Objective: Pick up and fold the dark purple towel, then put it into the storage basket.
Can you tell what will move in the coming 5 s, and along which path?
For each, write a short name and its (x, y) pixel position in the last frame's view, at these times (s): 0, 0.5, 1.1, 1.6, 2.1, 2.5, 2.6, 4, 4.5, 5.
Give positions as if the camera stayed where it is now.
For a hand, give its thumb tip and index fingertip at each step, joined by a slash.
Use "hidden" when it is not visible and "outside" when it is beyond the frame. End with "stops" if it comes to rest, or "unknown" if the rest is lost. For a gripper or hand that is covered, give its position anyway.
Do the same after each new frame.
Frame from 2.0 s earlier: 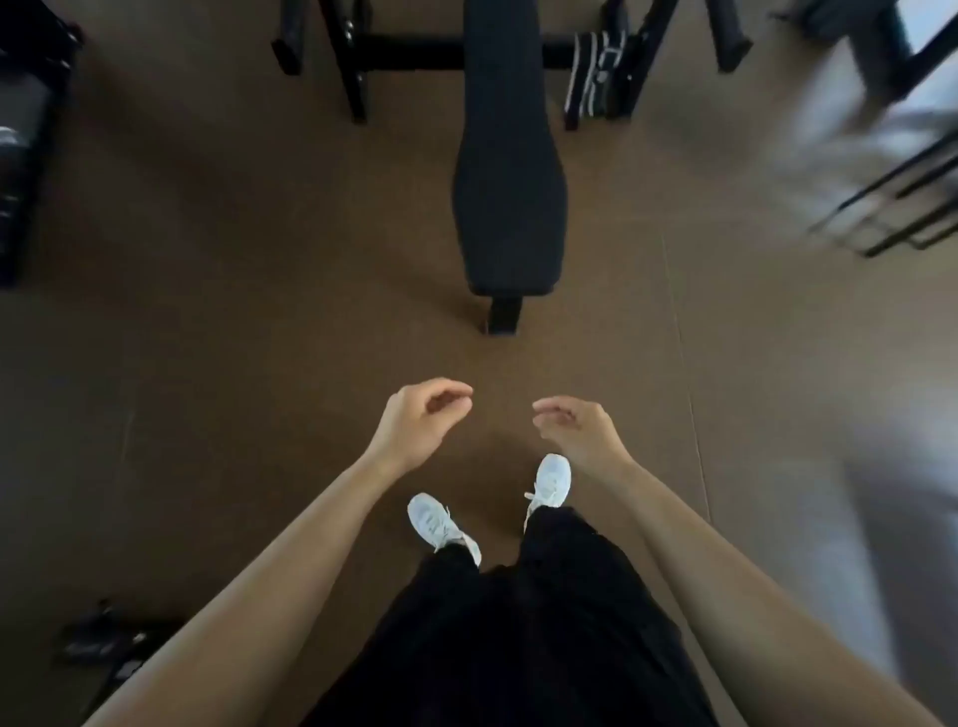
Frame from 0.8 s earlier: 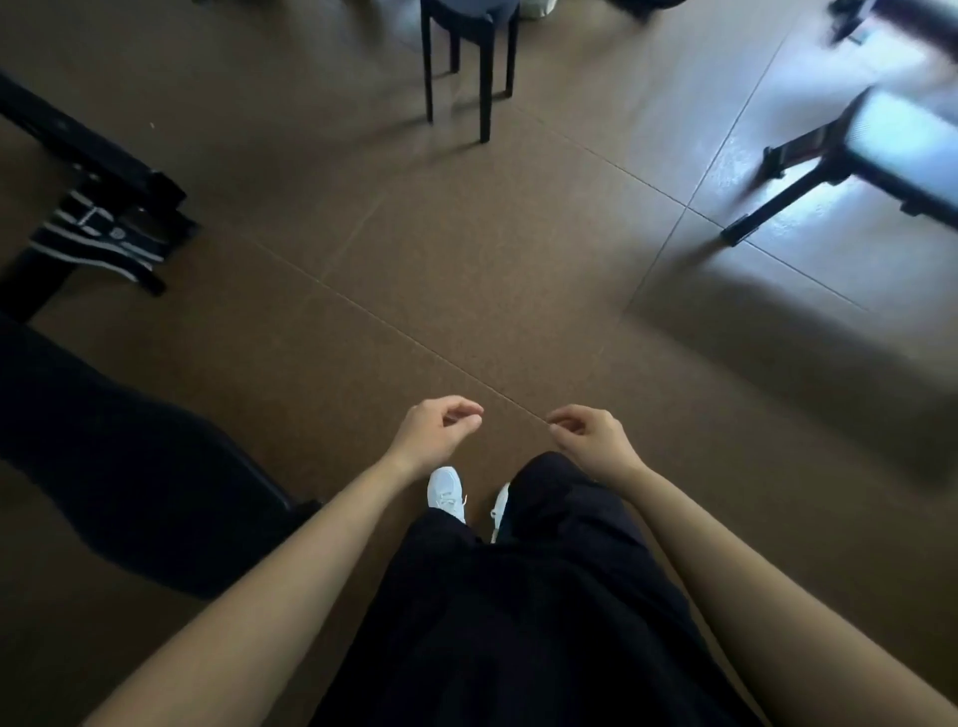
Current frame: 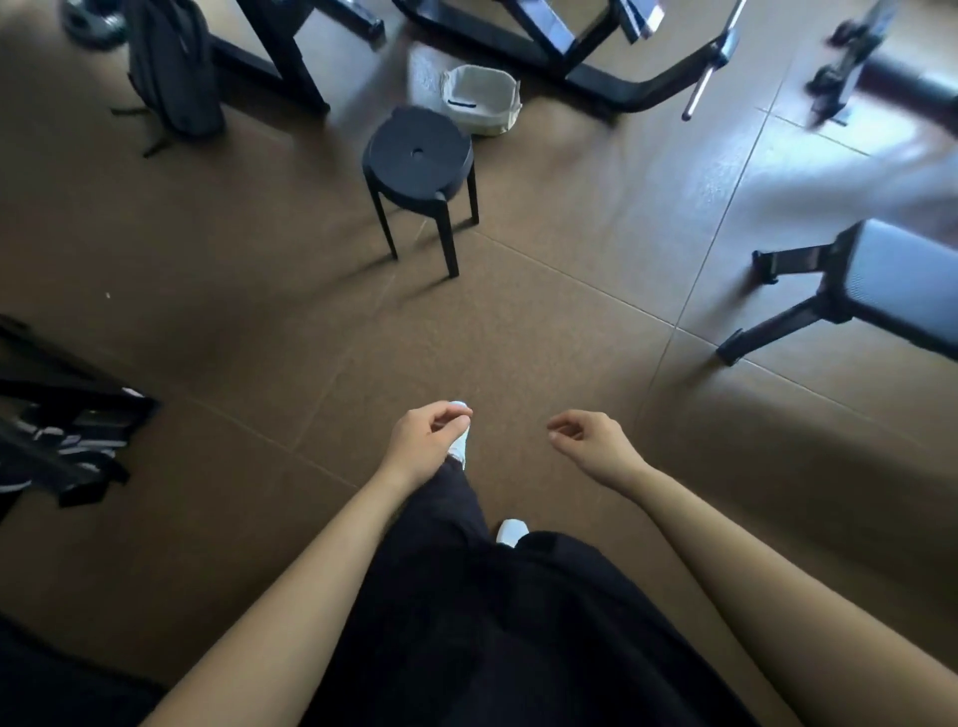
dark purple towel: hidden outside outside outside outside outside outside outside outside (476, 53)
left hand: (463, 422)/(471, 420) (504, 179)/(509, 182) outside outside outside outside outside outside outside outside
right hand: (554, 435)/(549, 431) (580, 214)/(575, 215) (635, 2)/(628, 16) outside outside outside outside outside outside outside

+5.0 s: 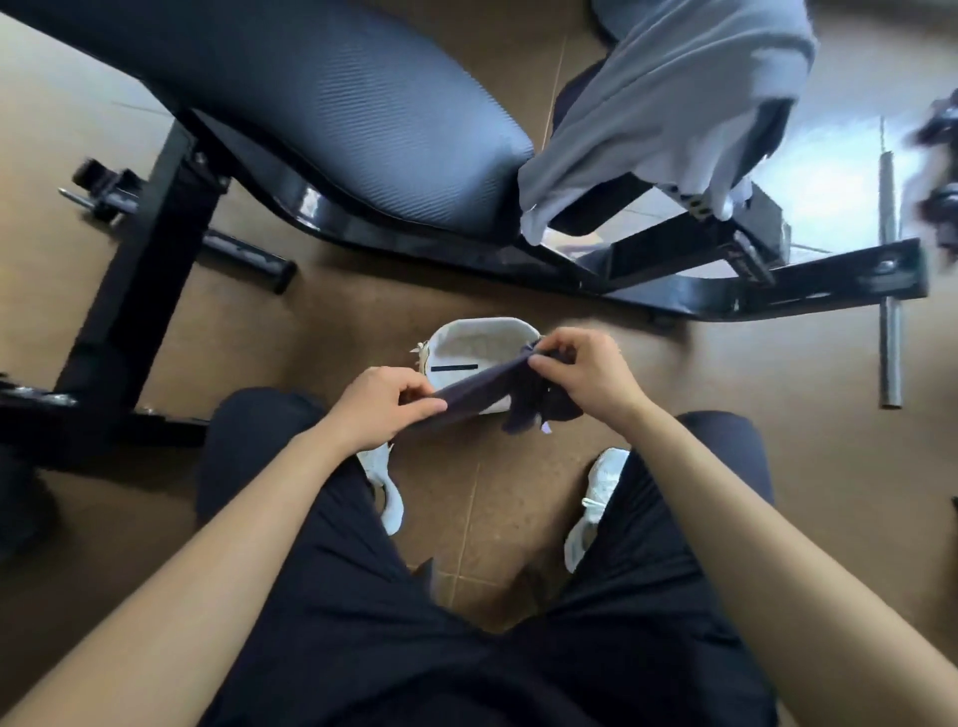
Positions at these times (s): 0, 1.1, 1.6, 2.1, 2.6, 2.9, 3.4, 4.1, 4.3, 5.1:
dark purple towel: (501, 390) (496, 445) (506, 452) (497, 473) (504, 486) (488, 448) (445, 419) (465, 353) (480, 381) (481, 338)
left hand: (442, 403)/(435, 410) (465, 428)/(468, 429) (487, 437)/(492, 426) (498, 449)/(506, 437) (501, 469)/(508, 446) (457, 433)/(465, 425) (357, 357)/(368, 355) (349, 310)/(360, 305) (378, 339)/(386, 339) (399, 312)/(401, 307)
right hand: (532, 360)/(535, 357) (549, 444)/(548, 433) (526, 453)/(516, 431) (517, 462)/(520, 457) (511, 458)/(525, 467) (516, 484)/(520, 476) (561, 450)/(557, 443) (578, 353)/(580, 347) (570, 395)/(573, 397) (575, 330)/(574, 334)

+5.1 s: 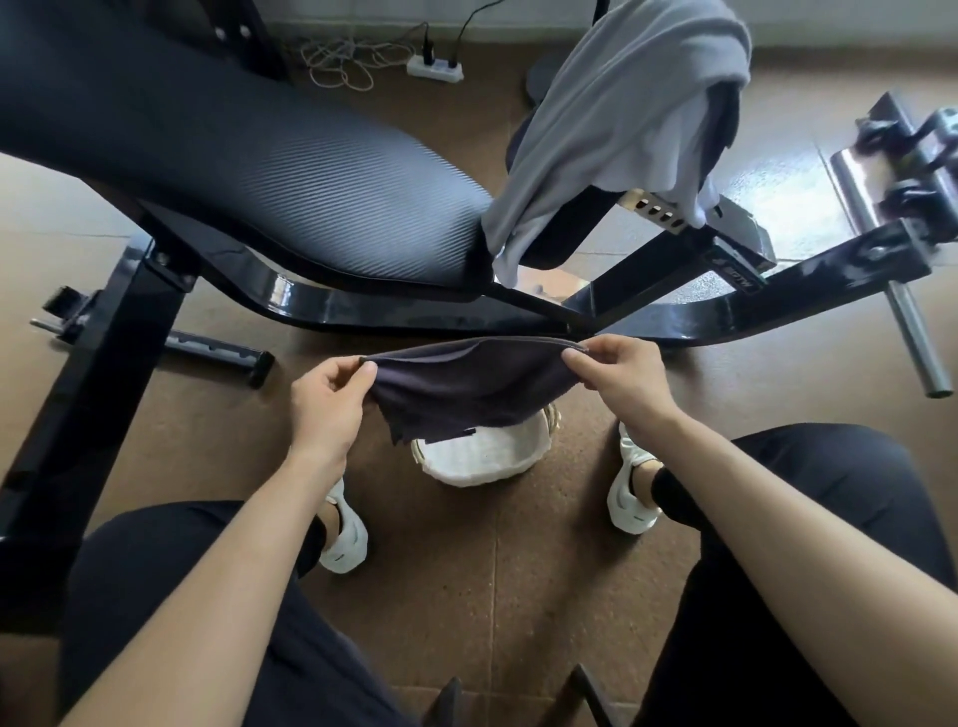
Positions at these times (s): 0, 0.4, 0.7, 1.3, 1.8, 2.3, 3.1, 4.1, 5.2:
dark purple towel: (467, 385) (476, 409) (472, 397) (486, 418) (466, 403) (459, 416) (450, 425) (529, 406) (516, 392)
left hand: (368, 365)/(370, 358) (355, 369)/(358, 367) (378, 367)/(382, 370) (470, 388)/(475, 377) (450, 388)/(449, 377) (422, 377)/(423, 362) (445, 379)/(454, 365) (484, 456)/(482, 443) (392, 375)/(394, 372)
right hand: (568, 351)/(568, 356) (580, 342)/(579, 351) (560, 353)/(558, 364) (494, 390)/(479, 379) (509, 382)/(501, 356) (507, 403)/(508, 390) (477, 409)/(468, 369) (564, 369)/(544, 325) (624, 357)/(615, 322)

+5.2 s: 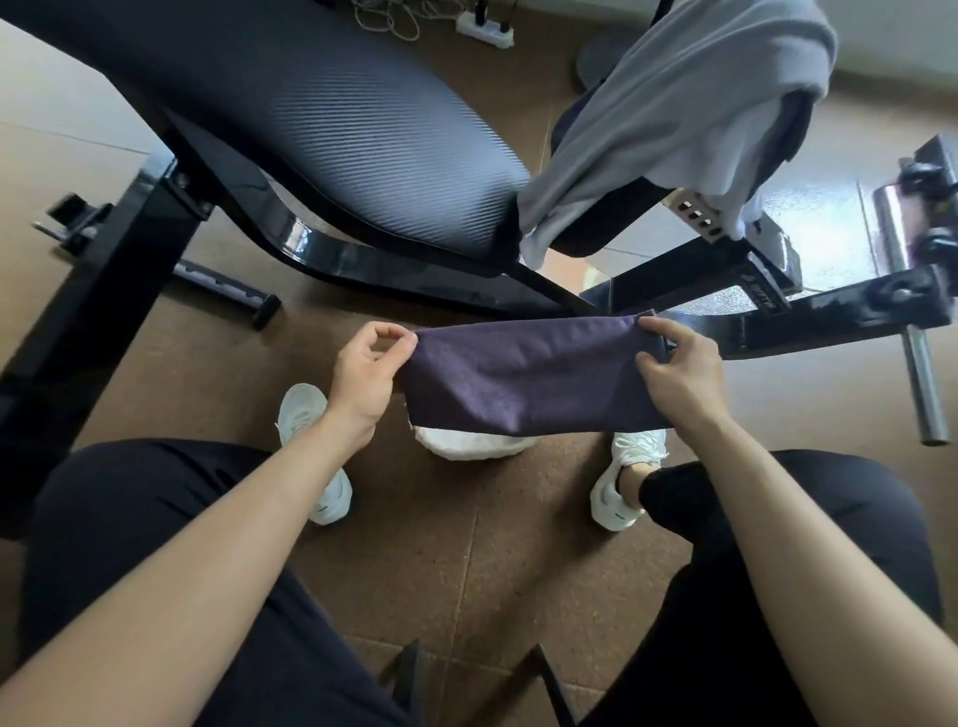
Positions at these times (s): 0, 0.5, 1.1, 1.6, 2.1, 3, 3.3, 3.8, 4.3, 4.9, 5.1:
dark purple towel: (531, 375) (534, 366) (535, 370) (492, 390) (489, 405) (484, 409) (490, 409) (497, 403) (475, 394) (492, 413) (497, 402)
left hand: (410, 338)/(412, 335) (410, 346)/(412, 342) (419, 360)/(430, 354) (462, 358)/(464, 347) (485, 366)/(488, 338) (476, 370)/(473, 361) (466, 370)/(481, 350) (460, 405)/(455, 314) (453, 344)/(453, 334) (494, 400)/(488, 349) (493, 392)/(489, 355)
right hand: (644, 358)/(641, 320) (645, 350)/(646, 311) (637, 339)/(641, 296) (527, 388)/(514, 339) (497, 380)/(503, 357) (501, 382)/(502, 351) (499, 375)/(504, 352) (526, 392)/(524, 373) (527, 380)/(533, 326) (514, 378)/(522, 387) (527, 367)/(517, 376)

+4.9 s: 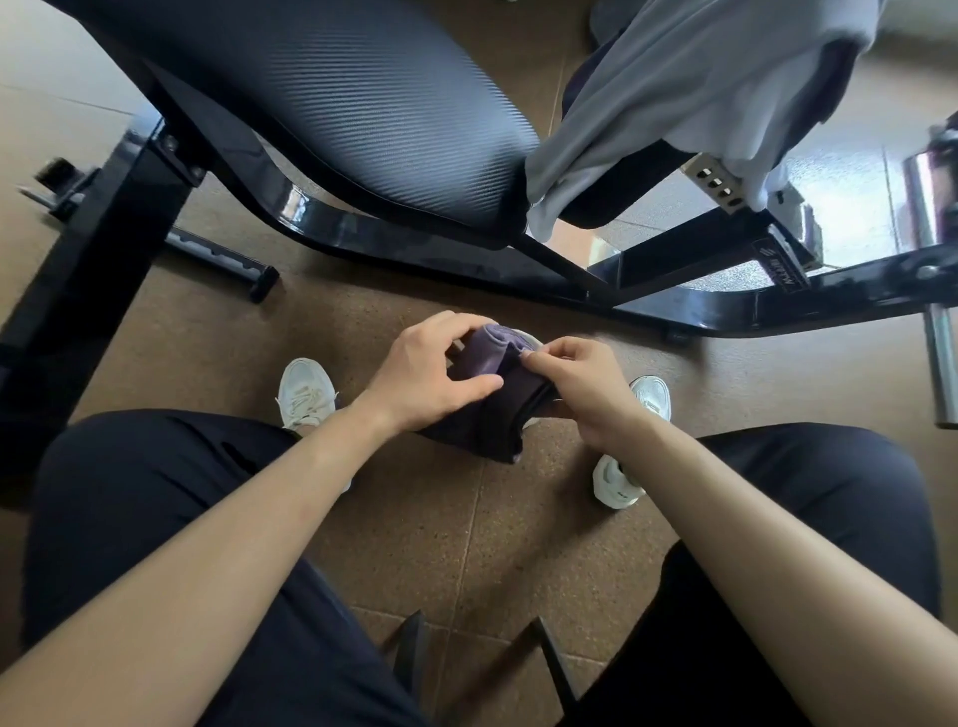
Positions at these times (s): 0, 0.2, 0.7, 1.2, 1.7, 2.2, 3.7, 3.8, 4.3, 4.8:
dark purple towel: (497, 393) (502, 382) (507, 353) (514, 340) (508, 334) (492, 347) (475, 358) (472, 371) (471, 372) (463, 370)
left hand: (499, 379)/(493, 326) (499, 372)/(495, 333) (486, 380)/(486, 314) (455, 327)/(456, 299) (440, 312)/(455, 288) (459, 312)/(449, 336) (435, 372)/(440, 338) (437, 378)/(442, 348) (452, 385)/(446, 367) (463, 392)/(446, 381)
right hand: (520, 357)/(528, 366) (534, 346)/(523, 354) (554, 325)/(546, 325) (575, 317)/(567, 322) (568, 330)/(559, 340) (552, 346)/(550, 335) (530, 369)/(525, 345) (523, 377)/(516, 354) (502, 371)/(493, 353) (476, 371)/(480, 351)

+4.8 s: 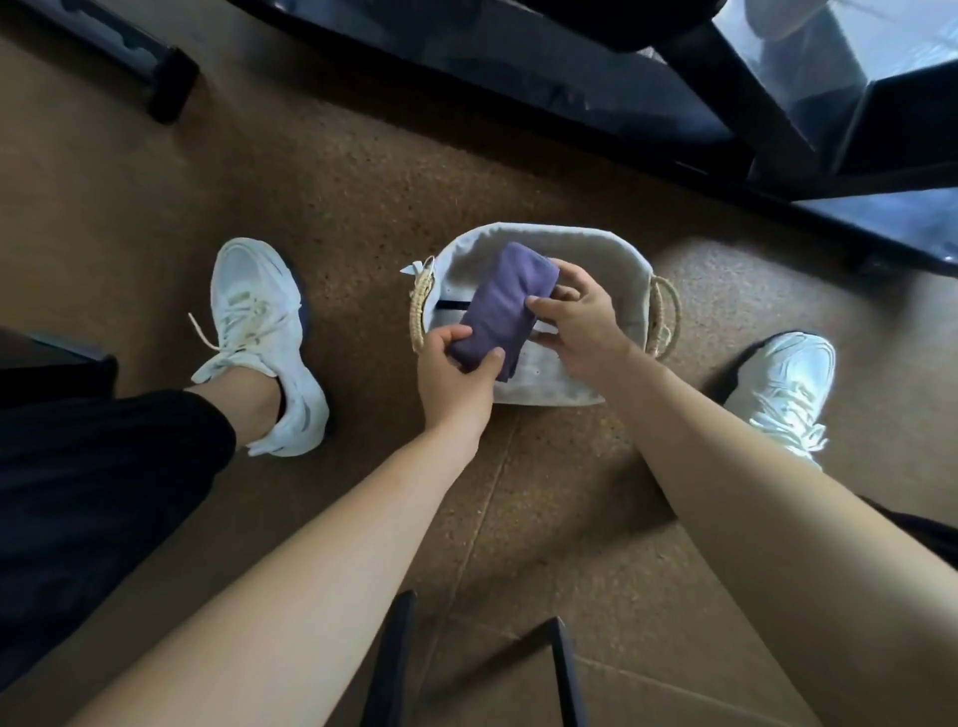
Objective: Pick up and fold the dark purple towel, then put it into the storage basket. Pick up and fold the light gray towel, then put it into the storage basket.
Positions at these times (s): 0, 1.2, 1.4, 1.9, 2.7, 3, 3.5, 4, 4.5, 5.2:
dark purple towel: (503, 309) (470, 314) (483, 323) (483, 323) (483, 323) (483, 323) (483, 323) (483, 323) (483, 323) hidden
light gray towel: (781, 15) (781, 15) (781, 15) (781, 15) hidden hidden hidden hidden (731, 224) (503, 365)
left hand: (499, 349)/(470, 325) (409, 317)/(410, 301) (411, 330)/(409, 306) (581, 126)/(618, 62) unknown
right hand: (525, 306)/(536, 267) (486, 356)/(477, 295) (534, 347)/(516, 289) outside unknown

